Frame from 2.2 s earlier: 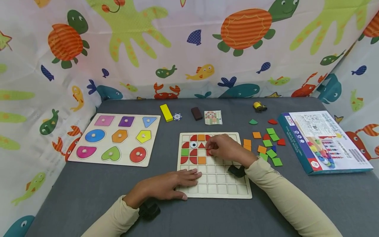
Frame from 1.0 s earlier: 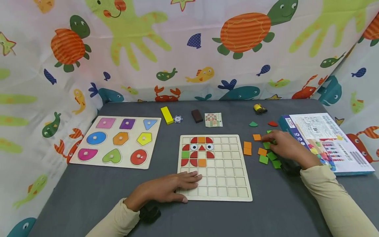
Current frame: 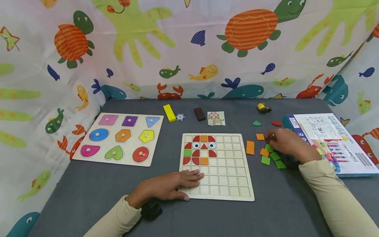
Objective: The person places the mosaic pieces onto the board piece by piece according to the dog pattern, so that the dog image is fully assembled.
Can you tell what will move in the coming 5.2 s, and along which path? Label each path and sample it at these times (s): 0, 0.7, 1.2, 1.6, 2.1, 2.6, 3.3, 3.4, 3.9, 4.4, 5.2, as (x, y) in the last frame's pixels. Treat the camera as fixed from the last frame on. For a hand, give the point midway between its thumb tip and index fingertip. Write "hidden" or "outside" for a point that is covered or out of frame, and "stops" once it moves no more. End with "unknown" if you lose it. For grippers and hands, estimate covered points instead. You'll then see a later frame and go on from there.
red quarter-circle tile: (260, 138) (247, 136) (230, 143) (217, 153) (213, 159) stops
green square tile: (274, 132) (274, 132) (274, 132) (274, 132) (274, 132) (274, 132) (274, 132) (274, 132) (274, 132) (274, 132) (266, 134)
right hand: (268, 141) (244, 136) (230, 142) (218, 151) (212, 157) (210, 156) (212, 154) (214, 151) (248, 134) (267, 132) (266, 133)

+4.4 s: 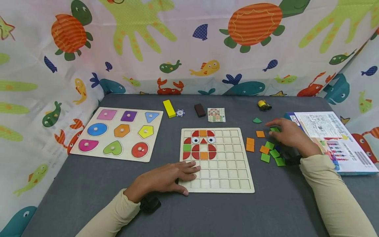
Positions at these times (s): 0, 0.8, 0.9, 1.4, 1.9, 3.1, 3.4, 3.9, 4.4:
green square tile: (274, 130) (267, 132) (267, 132) (257, 132) (239, 142) (205, 164) stops
right hand: (268, 129) (266, 131) (265, 131) (257, 130) (239, 138) (203, 161) (203, 161) (205, 161) (227, 154)

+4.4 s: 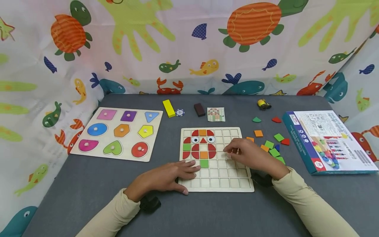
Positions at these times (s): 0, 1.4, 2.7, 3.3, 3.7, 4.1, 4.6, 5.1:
green square tile: hidden (258, 159) (204, 169) stops
right hand: (227, 154) (257, 158) (205, 166) (204, 166) (209, 163) (234, 154) (262, 154) (278, 158)

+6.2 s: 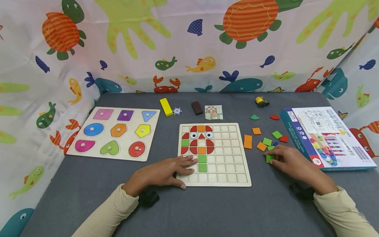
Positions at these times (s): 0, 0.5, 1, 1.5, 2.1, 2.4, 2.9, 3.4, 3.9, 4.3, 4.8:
green square tile: (269, 159) (250, 159) (238, 159) (216, 168) (202, 177) stops
orange square tile: (262, 146) (262, 146) (262, 146) (262, 146) (262, 146) (262, 146) (262, 146) (260, 146) (259, 148) (252, 150) (222, 158)
right hand: (266, 157) (249, 157) (237, 158) (215, 165) (202, 173) (203, 174) (219, 161) (255, 147) (256, 147) (251, 147) (222, 154)

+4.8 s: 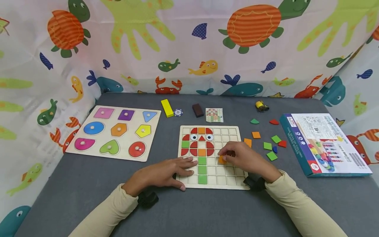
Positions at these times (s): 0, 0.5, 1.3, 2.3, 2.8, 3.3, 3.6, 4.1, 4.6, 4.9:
orange square tile: (222, 160) (210, 161) stops
orange square tile: (247, 148) (247, 148) hidden (249, 156) (248, 158) (216, 169) (212, 170) stops
right hand: (222, 156) (210, 157) (234, 146) (247, 153) (247, 153) (216, 166) (211, 166) (216, 159) (252, 131) (261, 126)

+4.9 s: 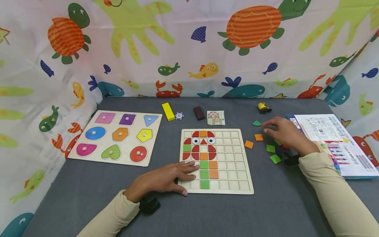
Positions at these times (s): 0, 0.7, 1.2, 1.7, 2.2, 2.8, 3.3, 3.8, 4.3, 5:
red quarter-circle tile: hidden hidden hidden (272, 129) (270, 134) (249, 132) (228, 135) (218, 140) stops
right hand: (263, 128) (266, 127) (270, 128) (269, 130) (268, 132) (248, 130) (228, 133) (218, 138) (221, 137) (261, 142)

